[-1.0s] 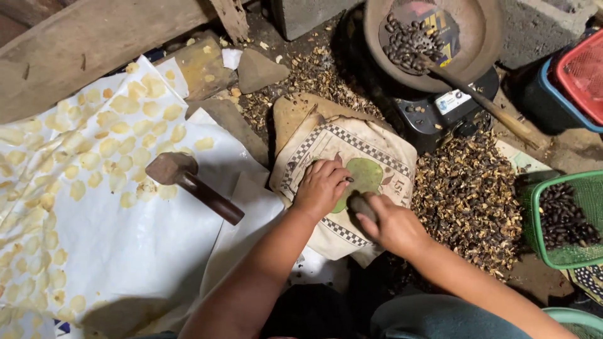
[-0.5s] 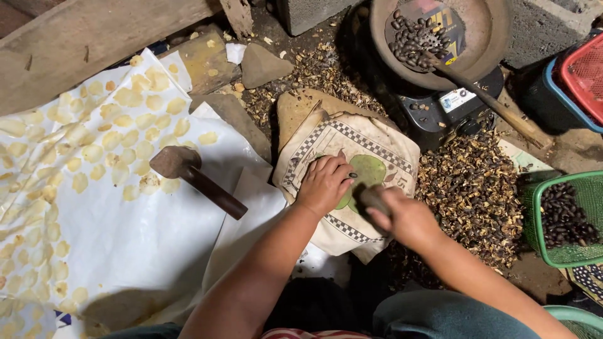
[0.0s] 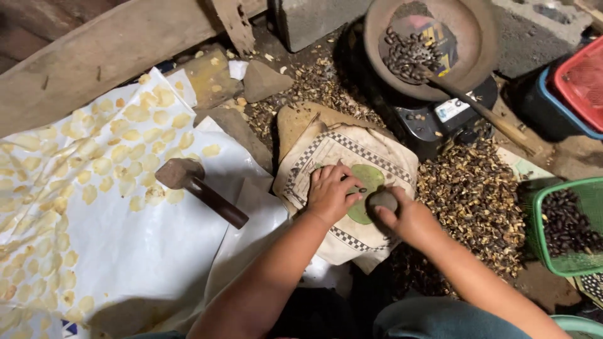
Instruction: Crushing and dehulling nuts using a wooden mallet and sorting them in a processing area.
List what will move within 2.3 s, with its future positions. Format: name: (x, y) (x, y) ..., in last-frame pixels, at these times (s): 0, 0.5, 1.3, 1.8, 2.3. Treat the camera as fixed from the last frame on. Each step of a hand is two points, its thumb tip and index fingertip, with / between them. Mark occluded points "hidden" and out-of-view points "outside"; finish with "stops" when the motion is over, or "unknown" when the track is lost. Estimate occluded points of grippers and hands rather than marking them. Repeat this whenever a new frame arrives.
round grey stone: (382, 202) (378, 181) (364, 178) (358, 174) (360, 186)
small dark nut: (363, 190) (343, 177) hidden hidden hidden
left hand: (358, 193)/(357, 183) (342, 182)/(345, 173) (341, 186)/(341, 174) (329, 187)/(335, 171) (339, 187)/(337, 178)
right hand: (377, 206)/(386, 184) (372, 191)/(384, 173) (363, 189)/(374, 170) (354, 187)/(361, 165) (355, 195)/(362, 173)

